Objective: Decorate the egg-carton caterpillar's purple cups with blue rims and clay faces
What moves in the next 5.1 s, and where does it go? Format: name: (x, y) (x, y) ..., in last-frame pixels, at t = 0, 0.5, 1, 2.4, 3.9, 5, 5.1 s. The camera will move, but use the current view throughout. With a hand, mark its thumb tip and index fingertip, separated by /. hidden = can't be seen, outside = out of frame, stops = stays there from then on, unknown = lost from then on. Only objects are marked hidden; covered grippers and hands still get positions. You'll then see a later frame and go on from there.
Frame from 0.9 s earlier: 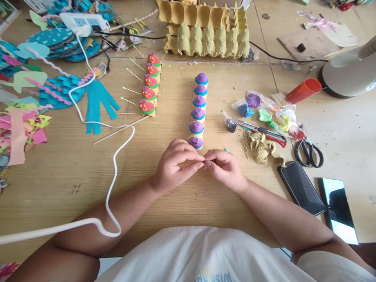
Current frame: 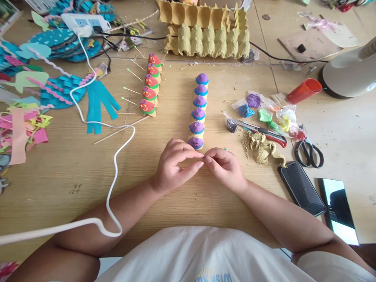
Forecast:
tiny black clay piece: (204, 157) (204, 159) (203, 156) (202, 134) stops
left hand: (202, 160)/(203, 158) (202, 159)/(204, 159) (198, 156)/(200, 156) (191, 145)/(193, 135) (191, 142)/(196, 134) stops
right hand: (204, 158)/(205, 164) (201, 160)/(203, 166) (203, 159)/(204, 163) (204, 135)/(203, 135) (202, 134)/(202, 135) (203, 133)/(205, 136) (204, 132)/(206, 135)

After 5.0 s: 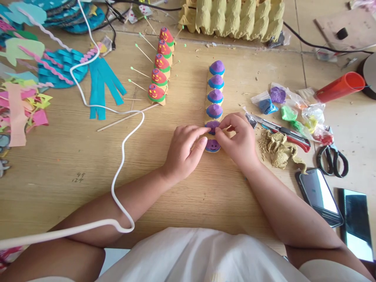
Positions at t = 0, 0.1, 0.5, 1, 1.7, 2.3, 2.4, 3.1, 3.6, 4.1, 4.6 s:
tiny black clay piece: (214, 130) (216, 130) (226, 121) (218, 130) (214, 133) stops
left hand: (207, 138)/(211, 130) (206, 138)/(211, 130) (200, 135)/(210, 131) (195, 132)/(209, 132) stops
right hand: (219, 129)/(221, 132) (220, 127)/(222, 131) (226, 119)/(227, 119) (217, 132)/(216, 129) (218, 136)/(213, 132) (219, 136)/(214, 132) (219, 136)/(214, 133) (219, 136)/(214, 135) (218, 136)/(215, 132) (219, 136)/(214, 134) (221, 133)/(216, 132)

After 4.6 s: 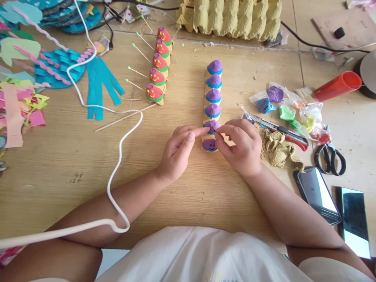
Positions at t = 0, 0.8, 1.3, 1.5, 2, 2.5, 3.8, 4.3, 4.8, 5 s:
left hand: (193, 132)/(209, 129) (201, 135)/(209, 127) (202, 136)/(210, 129) (203, 136)/(210, 128) (203, 137)/(211, 128) (203, 137)/(211, 127) (201, 135)/(210, 128) (200, 133)/(210, 127) stops
right hand: (218, 132)/(214, 132) (216, 128)/(214, 129) (216, 129)/(213, 129) (216, 129)/(213, 129) (216, 129)/(213, 129) (216, 129)/(213, 128) (219, 127)/(215, 126) (226, 117)/(224, 122) (242, 104)/(238, 114) (245, 103)/(241, 115)

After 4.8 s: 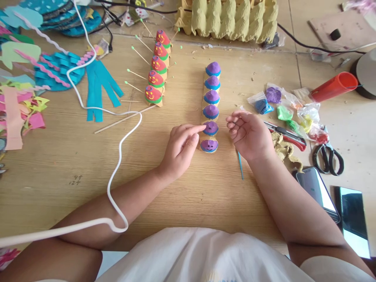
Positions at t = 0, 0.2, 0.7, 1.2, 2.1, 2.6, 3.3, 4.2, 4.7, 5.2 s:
left hand: (197, 134)/(207, 128) (197, 134)/(206, 128) (197, 134)/(206, 127) (197, 134)/(205, 127) (197, 135)/(205, 127) (198, 135)/(205, 127) (198, 135)/(205, 128) (199, 136)/(207, 128) (199, 136)/(208, 128) (202, 140)/(210, 125)
right hand: (239, 105)/(236, 115) (243, 104)/(239, 116) (229, 121)/(231, 105) (226, 123)/(227, 108) (225, 125)/(228, 110) (230, 119)/(238, 121) (233, 111)/(236, 110) (210, 127)/(218, 126) stops

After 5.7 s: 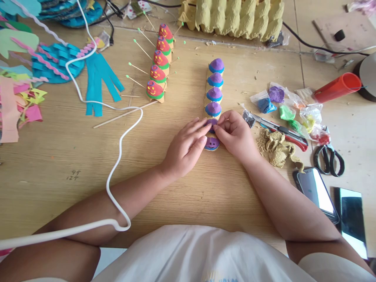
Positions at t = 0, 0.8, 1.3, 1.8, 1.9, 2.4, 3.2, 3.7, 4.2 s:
left hand: (205, 137)/(215, 123) (204, 135)/(214, 122) (204, 135)/(215, 122) (200, 132)/(210, 119) (200, 132)/(209, 119) (197, 132)/(207, 116) (201, 139)/(207, 129) (222, 164)/(222, 161) (220, 160)/(218, 160)
right hand: (208, 125)/(219, 125) (210, 124)/(223, 121) (207, 125)/(219, 124) (230, 105)/(235, 119) (236, 100)/(235, 116) (234, 102)/(235, 112) (246, 111)/(240, 136) (219, 161)/(218, 172) (221, 161)/(216, 160)

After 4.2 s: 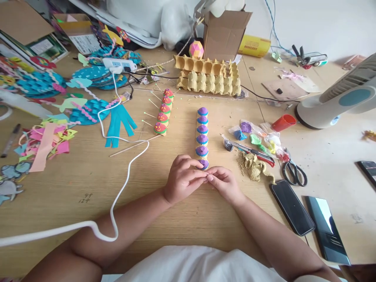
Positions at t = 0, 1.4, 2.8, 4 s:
right hand: (208, 175)/(205, 176) (211, 175)/(209, 184) (215, 171)/(215, 182) (212, 171)/(208, 183)

